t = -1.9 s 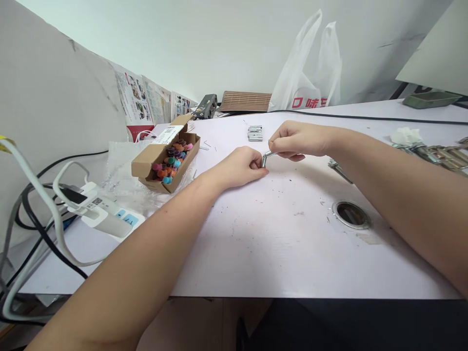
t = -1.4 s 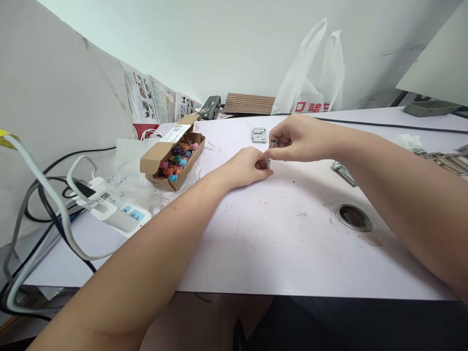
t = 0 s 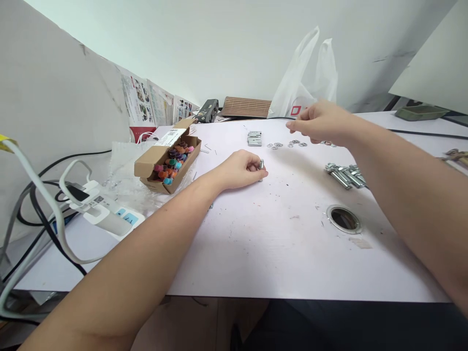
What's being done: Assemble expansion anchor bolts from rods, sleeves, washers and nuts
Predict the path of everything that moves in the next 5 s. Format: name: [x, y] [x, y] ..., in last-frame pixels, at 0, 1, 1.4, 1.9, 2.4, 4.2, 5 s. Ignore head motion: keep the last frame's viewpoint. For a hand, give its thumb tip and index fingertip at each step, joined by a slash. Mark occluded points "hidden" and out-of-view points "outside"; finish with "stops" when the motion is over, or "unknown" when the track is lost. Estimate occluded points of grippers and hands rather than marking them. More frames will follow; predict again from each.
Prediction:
silver threaded rod: [262, 164] [264, 165] [265, 166] [265, 166] [264, 165] hidden [254, 159]
silver expansion sleeve: [262, 166] [264, 168] [265, 169] [265, 168] [264, 168] hidden [254, 161]
small metal washer: hidden hidden [276, 145] [271, 148] [262, 153] [241, 196] hidden
left hand: [268, 174]/[263, 178] [269, 178]/[265, 180] [270, 178]/[265, 180] [269, 178]/[265, 180] [269, 178]/[262, 179] [257, 177]/[254, 176] [250, 172]/[249, 173]
right hand: [286, 131]/[296, 139] [286, 150]/[294, 148] [277, 147]/[280, 144] [278, 137]/[283, 136] [254, 151]/[260, 153] [251, 178]/[261, 184] [241, 203]/[250, 199]

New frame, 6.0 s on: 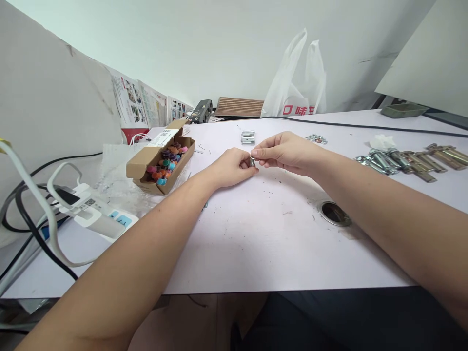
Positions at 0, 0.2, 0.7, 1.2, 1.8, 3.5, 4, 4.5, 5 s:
silver threaded rod: [253, 162] [253, 163] [253, 161] [252, 161] [254, 161] [253, 165] [278, 166] hidden hidden
silver expansion sleeve: [253, 164] [253, 165] [253, 164] [252, 163] [253, 164] [253, 167] [278, 166] hidden hidden
silver hex nut: hidden hidden hidden [318, 139] [285, 137] [253, 161] [279, 156] hidden hidden
right hand: [251, 156]/[257, 159] [249, 158]/[252, 159] [280, 120]/[283, 134] [315, 142]/[323, 142] [285, 140]/[286, 141] [263, 130]/[286, 152] [274, 161]/[284, 158] [309, 168]/[326, 161] [305, 141]/[313, 144]

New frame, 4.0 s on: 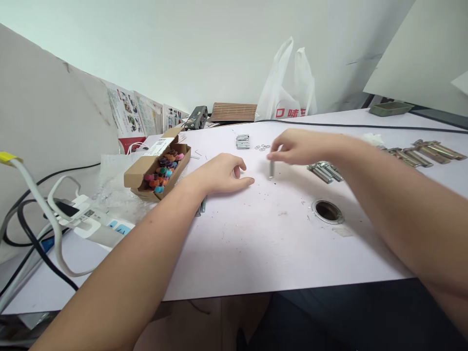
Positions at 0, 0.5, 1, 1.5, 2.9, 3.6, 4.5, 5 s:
silver threaded rod: hidden [203, 200] [210, 197] [217, 194] [247, 169] stops
silver expansion sleeve: hidden hidden hidden hidden hidden [240, 151] [250, 151] [251, 158]
right hand: [268, 164]/[277, 161] [302, 169]/[318, 162] [297, 143]/[305, 145] [285, 147]/[289, 147] [244, 140]/[255, 141] [243, 152]/[251, 152] [245, 165]/[255, 160] [250, 170]/[260, 170]

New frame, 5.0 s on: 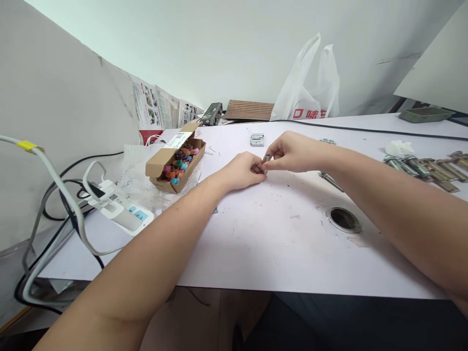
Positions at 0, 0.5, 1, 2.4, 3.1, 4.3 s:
silver expansion sleeve: [267, 158] [268, 169] [266, 170] stops
right hand: [265, 169]/[275, 170] [266, 174]/[277, 175] [267, 160]/[259, 154] [268, 179]/[275, 177] [303, 129]/[306, 130] [284, 149]/[283, 149]

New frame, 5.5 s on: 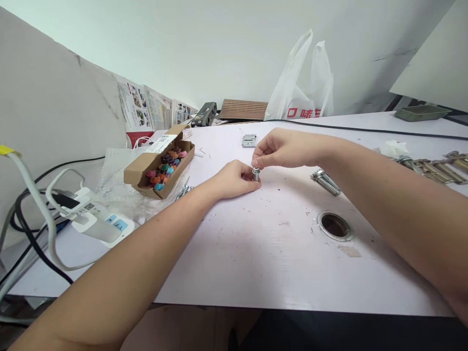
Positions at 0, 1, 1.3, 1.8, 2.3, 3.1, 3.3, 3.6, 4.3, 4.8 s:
silver hex nut: hidden hidden [318, 143] [314, 141] [251, 155] [253, 161] stops
left hand: [262, 185]/[257, 188] [262, 186]/[260, 187] [263, 186]/[260, 188] [262, 186]/[260, 188] [260, 186]/[254, 189] [254, 183]/[253, 188] [252, 182]/[251, 188] [254, 183]/[255, 187] [259, 184]/[257, 186] [260, 183]/[251, 188]

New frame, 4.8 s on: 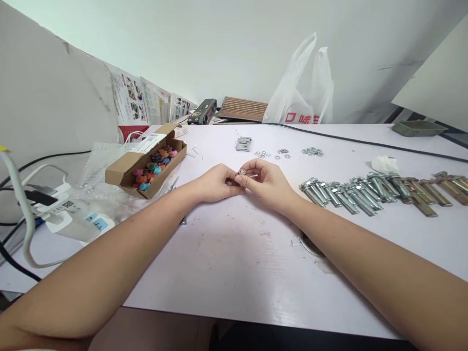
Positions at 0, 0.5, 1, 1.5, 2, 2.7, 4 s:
right hand: [235, 178]/[240, 173] [236, 178]/[240, 170] [238, 177]/[241, 172] [250, 168]/[252, 179] [251, 164]/[245, 171] [281, 142]/[269, 174] [248, 181]/[246, 184]

